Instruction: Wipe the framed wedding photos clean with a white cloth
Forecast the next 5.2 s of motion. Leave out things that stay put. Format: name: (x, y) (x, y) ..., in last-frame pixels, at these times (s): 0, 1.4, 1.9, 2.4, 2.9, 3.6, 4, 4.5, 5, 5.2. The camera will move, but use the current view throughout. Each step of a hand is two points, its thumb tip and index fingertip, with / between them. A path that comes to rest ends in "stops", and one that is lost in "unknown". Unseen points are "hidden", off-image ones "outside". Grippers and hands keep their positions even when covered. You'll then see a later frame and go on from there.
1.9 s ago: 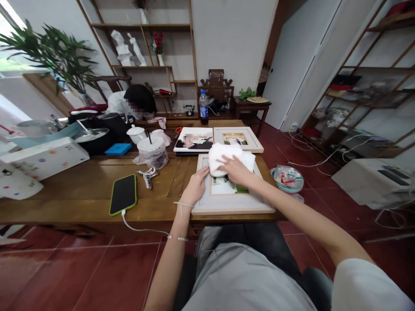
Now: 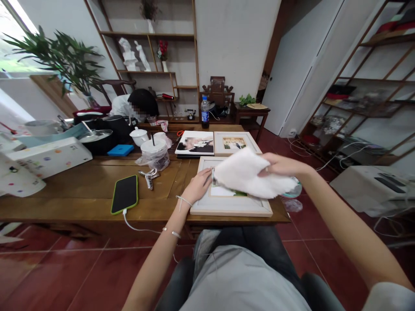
white cloth: (250, 175) (244, 176) (237, 191) (271, 161) (248, 159) (252, 197) (247, 154) (250, 181) (250, 178) (245, 155)
right hand: (263, 173)/(250, 172) (253, 189)/(232, 187) (230, 210)/(218, 207) (284, 166)/(269, 157) (252, 172)/(239, 166) (263, 219)/(240, 208) (256, 170)/(241, 159) (257, 197)/(240, 193) (258, 195)/(239, 184) (253, 171)/(238, 160)

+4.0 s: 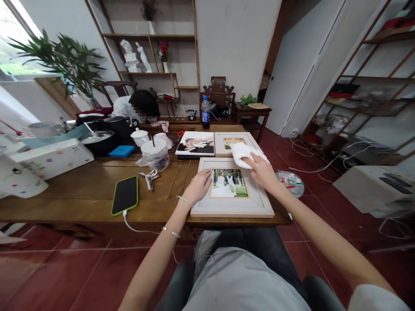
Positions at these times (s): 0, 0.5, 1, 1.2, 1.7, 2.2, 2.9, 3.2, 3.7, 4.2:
white cloth: (247, 155) (250, 182) (250, 179) (246, 156) (246, 188) (241, 178) (245, 189) (235, 198) (234, 149) (239, 176)
right hand: (256, 171)/(241, 160) (257, 199)/(240, 195) (259, 196)/(239, 185) (254, 172)/(238, 161) (255, 204)/(233, 201) (253, 192)/(233, 190) (255, 204)/(237, 206) (245, 217)/(223, 210) (245, 166)/(226, 159) (245, 190)/(225, 189)

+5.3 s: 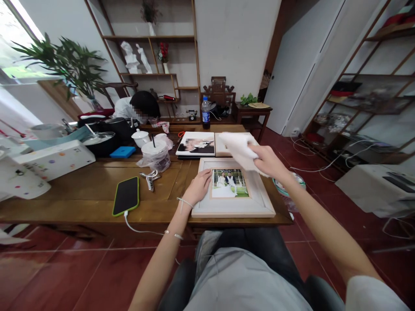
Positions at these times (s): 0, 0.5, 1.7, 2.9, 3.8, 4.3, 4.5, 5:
white cloth: (243, 150) (237, 173) (232, 187) (234, 160) (261, 162) (246, 171) (251, 195) (243, 163)
right hand: (256, 160)/(241, 155) (241, 187)/(225, 187) (235, 201)/(216, 201) (241, 168)/(228, 170) (272, 174)/(251, 167) (257, 187)/(237, 185) (265, 211)/(241, 210) (251, 177)/(232, 169)

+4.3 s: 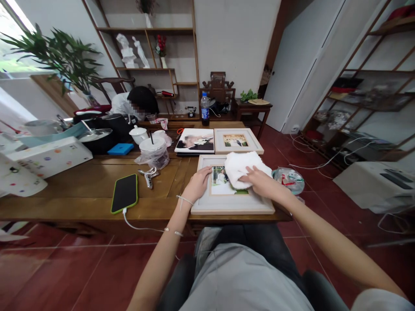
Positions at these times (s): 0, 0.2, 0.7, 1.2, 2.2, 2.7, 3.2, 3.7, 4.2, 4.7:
white cloth: (246, 168) (252, 192) (243, 161) (250, 184) (244, 181) (244, 188) (241, 163) (238, 202) (238, 156) (235, 200)
right hand: (257, 184)/(237, 182) (265, 208)/(241, 207) (251, 174)/(232, 166) (257, 197)/(235, 194) (249, 196)/(227, 191) (251, 210)/(228, 200) (244, 179)/(228, 171) (247, 225)/(221, 215) (245, 176)/(226, 165) (244, 219)/(222, 215)

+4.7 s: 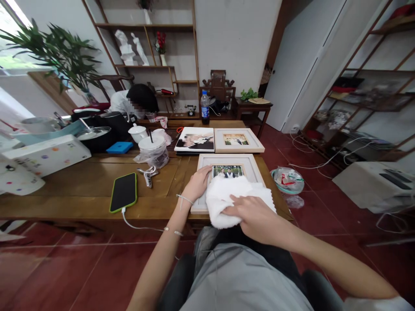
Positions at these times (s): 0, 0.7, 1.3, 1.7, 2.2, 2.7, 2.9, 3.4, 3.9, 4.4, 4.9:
white cloth: (236, 200) (236, 156) (235, 197) (233, 151) (236, 188) (237, 168) (237, 157) (231, 186) (265, 163) (231, 192) (267, 182)
right hand: (245, 219)/(222, 215) (240, 169)/(223, 163) (242, 215)/(218, 210) (236, 168)/(220, 157) (239, 204)/(218, 203) (249, 183)/(227, 177) (240, 171)/(222, 162) (230, 203)/(211, 203) (274, 172)/(251, 162) (226, 215)/(213, 206) (278, 189)/(262, 186)

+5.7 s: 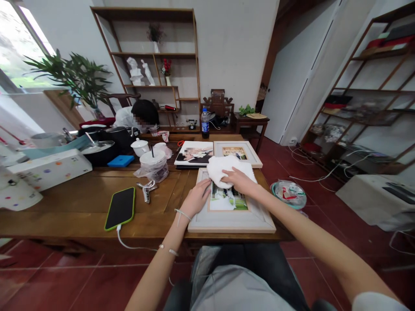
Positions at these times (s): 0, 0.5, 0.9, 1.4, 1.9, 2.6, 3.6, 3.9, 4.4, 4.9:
white cloth: (230, 170) (248, 182) (261, 138) (247, 182) (249, 198) (247, 190) (243, 174) (248, 208) (242, 183) (241, 188)
right hand: (236, 181)/(221, 182) (266, 196)/(244, 193) (270, 159)/(254, 153) (252, 199)/(236, 196) (256, 216)/(234, 208) (250, 207)/(232, 203) (245, 185)/(230, 180) (254, 225)/(232, 217) (254, 198)/(234, 186) (243, 203)/(225, 196)

